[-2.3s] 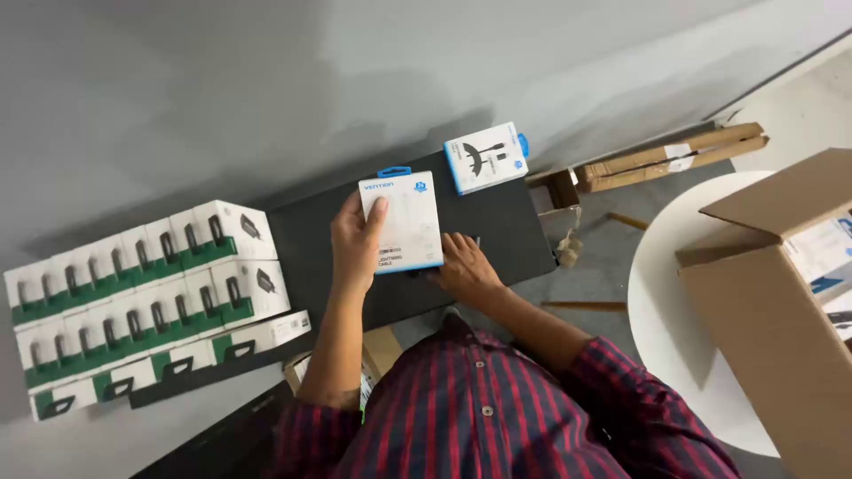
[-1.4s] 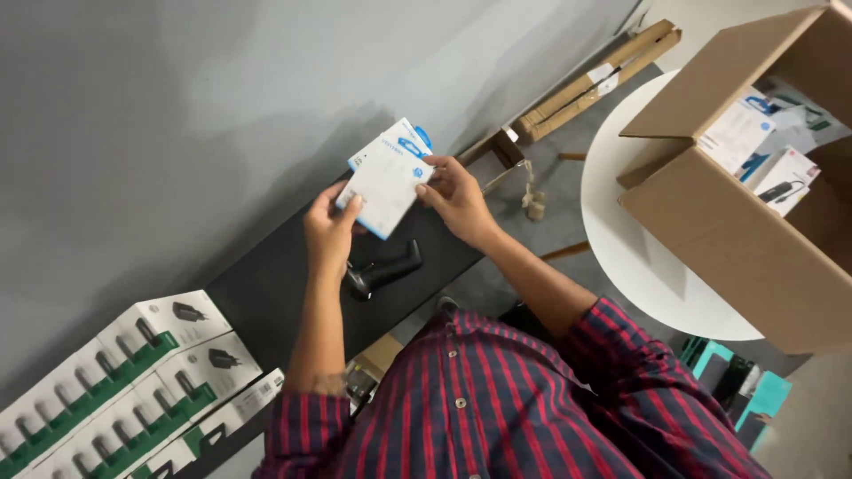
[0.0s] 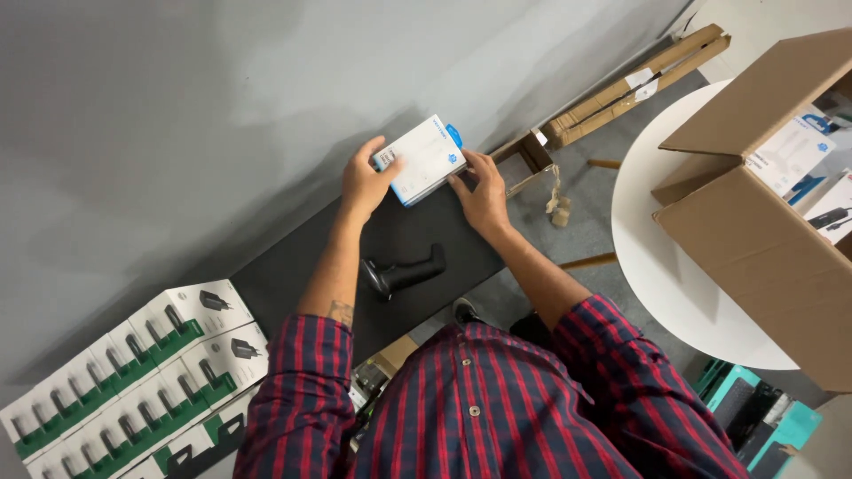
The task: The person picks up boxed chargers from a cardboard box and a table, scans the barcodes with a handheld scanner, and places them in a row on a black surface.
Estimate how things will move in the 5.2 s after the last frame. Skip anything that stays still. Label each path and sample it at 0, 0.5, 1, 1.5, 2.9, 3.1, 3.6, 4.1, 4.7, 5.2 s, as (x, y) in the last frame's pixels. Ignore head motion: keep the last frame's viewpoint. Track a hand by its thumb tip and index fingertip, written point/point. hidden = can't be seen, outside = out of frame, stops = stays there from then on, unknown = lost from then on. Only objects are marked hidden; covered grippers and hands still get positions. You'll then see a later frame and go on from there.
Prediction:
left hand: (396, 158)/(382, 142) (380, 196)/(381, 145) (389, 184)/(384, 152) (388, 183)/(383, 153) (390, 181)/(384, 151) stops

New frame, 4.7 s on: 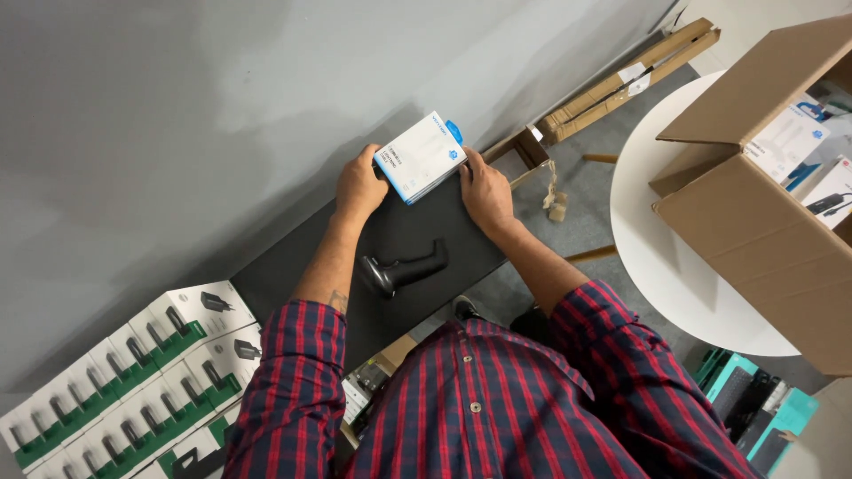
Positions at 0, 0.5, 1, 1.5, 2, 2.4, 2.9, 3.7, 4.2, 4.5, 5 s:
white and blue Vention cable box: (785, 141) (785, 141) (785, 141) (785, 141) (785, 141) (785, 141) (785, 141) (686, 222) (383, 270) (335, 293) (329, 281)
black handheld barcode scanner: (401, 270) (401, 270) (401, 270) (401, 270) (401, 270) (401, 270) (401, 270) (401, 270) (401, 270) (401, 270) (482, 259)
left hand: (386, 177)/(384, 152) (385, 174)/(383, 151) (384, 174)/(382, 150) (382, 178)/(381, 152) (384, 181)/(377, 159) (628, 249)/(638, 241) (791, 272)/(796, 259) (711, 215)/(659, 173) (359, 271)/(372, 271) (278, 311)/(312, 291) (276, 300)/(305, 278)
right hand: (463, 170)/(464, 150) (458, 176)/(465, 150) (459, 177)/(465, 151) (461, 176)/(468, 155) (540, 192)/(549, 154) (841, 203)/outside (772, 146)/(820, 125) (726, 184)/(722, 150) (450, 299)/(443, 256) (433, 277)/(407, 255) (479, 292)/(482, 285)

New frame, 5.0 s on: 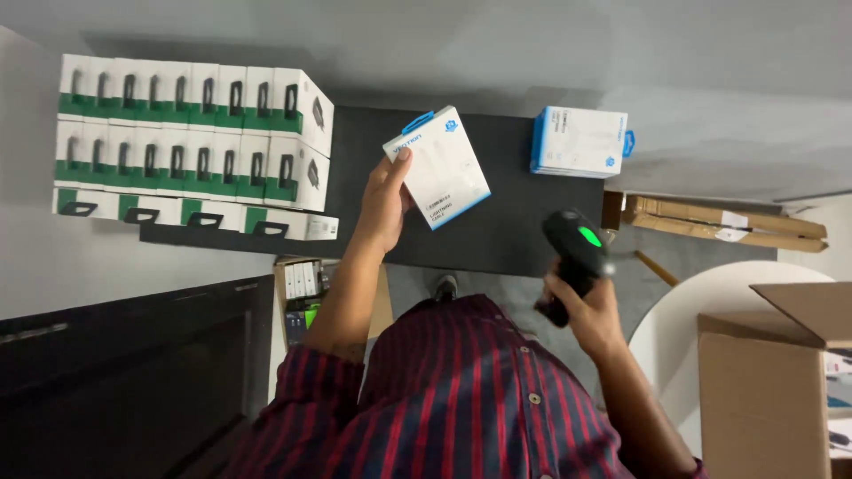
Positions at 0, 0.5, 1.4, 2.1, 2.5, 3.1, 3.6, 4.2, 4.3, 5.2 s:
white and blue Vention cable box: (438, 168) (461, 177) (456, 182) (450, 178) (434, 169) (441, 190) (487, 192) (550, 181) (553, 180) (577, 141)
black handheld barcode scanner: (576, 253) (586, 302) (575, 311) (565, 306) (539, 247) (543, 231) (547, 213) stops
left hand: (406, 144)/(428, 147) (436, 162)/(452, 167) (437, 161)/(448, 158) (422, 163)/(441, 164) (410, 158)/(417, 145) (432, 180)/(428, 161) (484, 175)/(470, 148) (527, 172)/(523, 148) (530, 169)/(525, 147) (556, 125)/(552, 105)
right hand: (544, 276)/(548, 273) (549, 320)/(565, 352) (547, 331)/(571, 364) (541, 328)/(561, 357) (527, 282)/(548, 263) (475, 243)/(475, 210) (537, 203)/(551, 167) (592, 196)/(599, 189) (594, 199)/(600, 194) (607, 173)/(627, 159)

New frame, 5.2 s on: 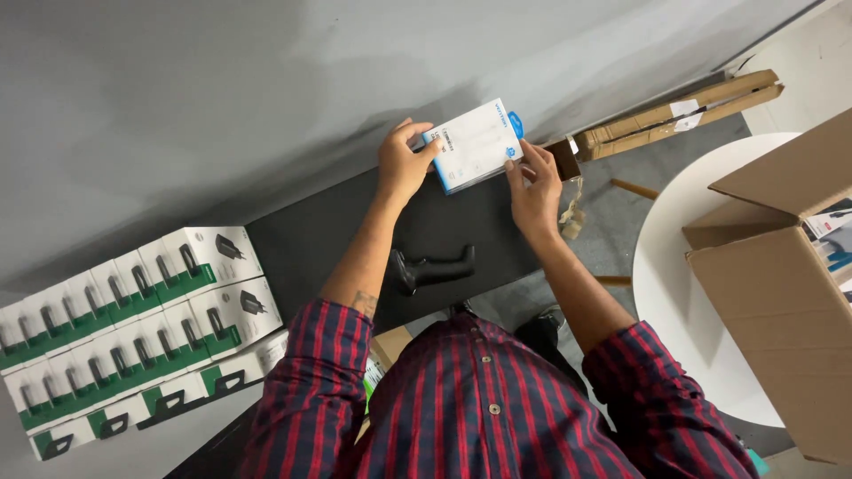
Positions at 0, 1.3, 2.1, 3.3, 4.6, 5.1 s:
left hand: (441, 144)/(430, 127) (430, 152)/(435, 129) (427, 165)/(435, 126) (422, 166)/(425, 132) (412, 176)/(401, 138) (588, 263)/(599, 256)
right hand: (508, 164)/(520, 143) (509, 168)/(522, 151) (505, 174)/(522, 147) (503, 180)/(524, 150) (530, 207)/(554, 180) (664, 264)/(669, 247)

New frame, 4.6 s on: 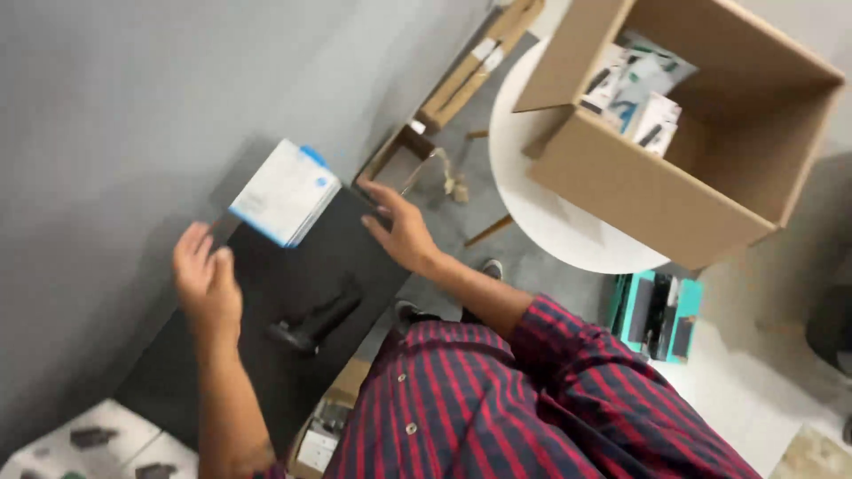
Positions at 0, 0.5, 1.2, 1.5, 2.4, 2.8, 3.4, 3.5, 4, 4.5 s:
white and red USB hub box: (654, 128) (654, 128) (654, 128) (654, 128) (704, 113) (743, 101) (684, 138) (675, 146) (666, 157) (747, 115)
left hand: (237, 254)/(203, 225) (416, 245)/(423, 233) (655, 172)/(656, 162) (677, 153)/(671, 114) (677, 158)/(681, 90) (657, 154)/(646, 121) (642, 163)/(635, 137) (641, 162)/(635, 137) (642, 160)/(635, 136) (637, 166)/(621, 144)
right hand: (367, 216)/(371, 182) (491, 203)/(487, 186) (674, 153)/(674, 139) (660, 170)/(659, 156) (680, 132)/(679, 121) (712, 120)/(707, 108) (661, 152)/(658, 149) (651, 161)/(651, 160) (643, 177)/(647, 175) (649, 147)/(650, 140)

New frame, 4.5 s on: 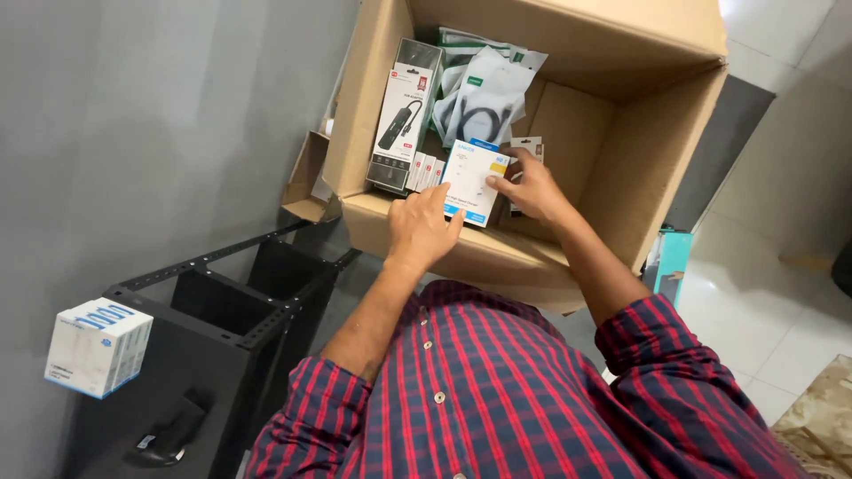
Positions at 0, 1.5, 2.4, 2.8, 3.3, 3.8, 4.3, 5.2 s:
black handheld barcode scanner: (173, 431) (173, 431) (173, 431) (173, 431) (173, 431) (162, 461) outside outside
white and blue Anker charger box: (474, 182) (471, 186) outside outside outside outside outside outside
left hand: (463, 214)/(447, 185) (458, 209)/(436, 167) (124, 455)/(98, 423) outside outside outside outside outside
right hand: (490, 175)/(506, 152) (497, 166)/(509, 133) (240, 358)/(234, 335) (205, 440)/(178, 433) (217, 399)/(185, 405) (196, 463)/(207, 452) outside outside

